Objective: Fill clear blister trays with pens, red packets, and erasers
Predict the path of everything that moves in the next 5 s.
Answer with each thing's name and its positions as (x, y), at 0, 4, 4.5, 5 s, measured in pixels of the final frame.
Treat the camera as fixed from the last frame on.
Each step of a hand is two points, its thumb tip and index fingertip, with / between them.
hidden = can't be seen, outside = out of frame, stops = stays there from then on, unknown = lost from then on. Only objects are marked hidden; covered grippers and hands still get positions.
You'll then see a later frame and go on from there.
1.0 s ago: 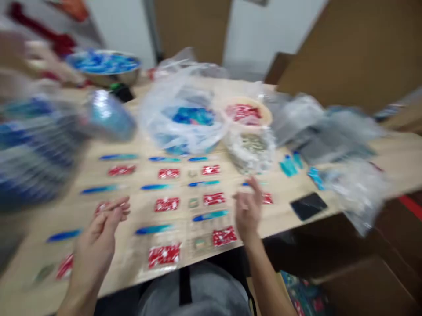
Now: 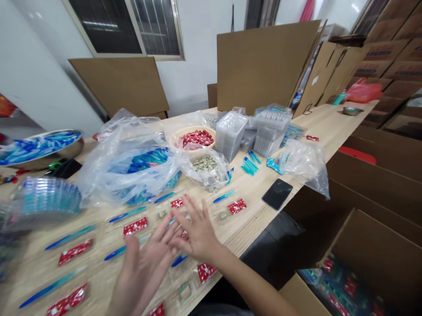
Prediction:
clear plastic bag: (305, 165) (340, 129) (264, 132) (167, 136)
left hand: (132, 228)/(177, 215) (327, 138)/(306, 143) unknown

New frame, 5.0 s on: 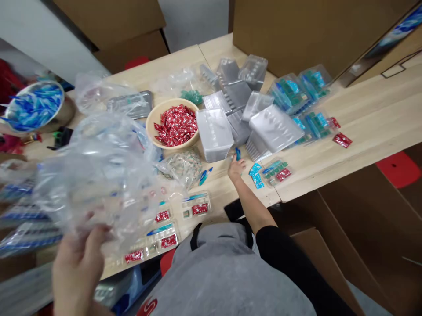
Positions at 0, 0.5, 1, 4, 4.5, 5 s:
clear plastic bag: (99, 189) (154, 173) (158, 175) hidden hidden (148, 32)
bunch of blue pens: (237, 154) (233, 175) (160, 178) hidden hidden (190, 111)
small shiny blue packets: (256, 176) (256, 176) (256, 176) hidden (316, 163) (324, 160)
left hand: (108, 223)/(112, 225) (144, 200)/(141, 201) (147, 205)/(151, 199) unknown
right hand: (229, 161)/(234, 156) (231, 178)/(237, 159) (137, 171)/(154, 159) unknown

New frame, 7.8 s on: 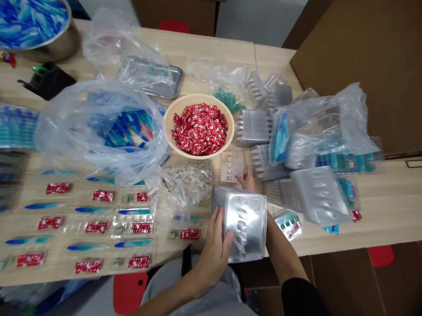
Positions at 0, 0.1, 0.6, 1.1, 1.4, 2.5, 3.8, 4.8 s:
stack of clear blister trays: (241, 225) (242, 225) (250, 235) (262, 259) (262, 259) (262, 259) (260, 208) (281, 181)
single clear blister tray: (231, 167) (236, 167) (308, 192) (283, 232) (297, 241) (252, 274) hidden hidden
short stack of clear blister trays: (321, 196) (321, 196) (321, 196) (321, 196) (321, 196) (321, 196) (321, 196) (331, 222)
left hand: (229, 232)/(222, 210) (229, 231)/(222, 210) (228, 223)/(219, 201) (224, 234)/(219, 209) (221, 251)/(227, 235) (215, 258)/(217, 217) unknown
right hand: (235, 174)/(240, 168) (241, 174)/(244, 173) (325, 222)/(329, 220) (299, 258)/(296, 240) (307, 268)/(309, 257) (297, 281)/(294, 254) (279, 213)/(252, 198) (336, 262)/(330, 247)

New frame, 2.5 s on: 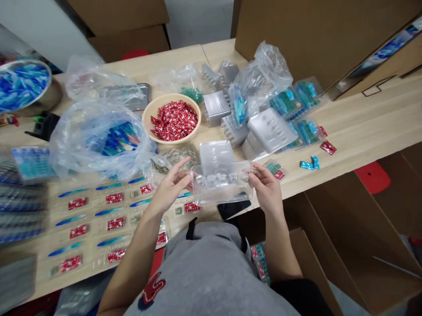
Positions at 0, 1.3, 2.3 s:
stack of clear blister trays: (216, 158) (220, 144) (221, 116)
right hand: (249, 173)/(250, 163) (242, 149)/(225, 151) (281, 159)/(281, 156)

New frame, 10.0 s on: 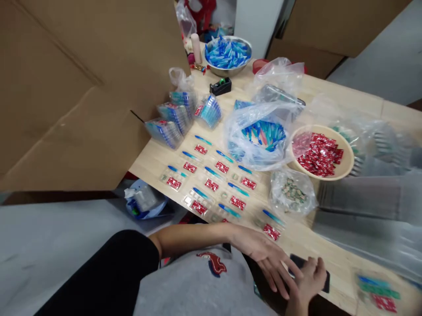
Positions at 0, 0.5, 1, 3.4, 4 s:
left hand: (287, 259)/(302, 283) (260, 209)/(268, 234) outside outside unknown

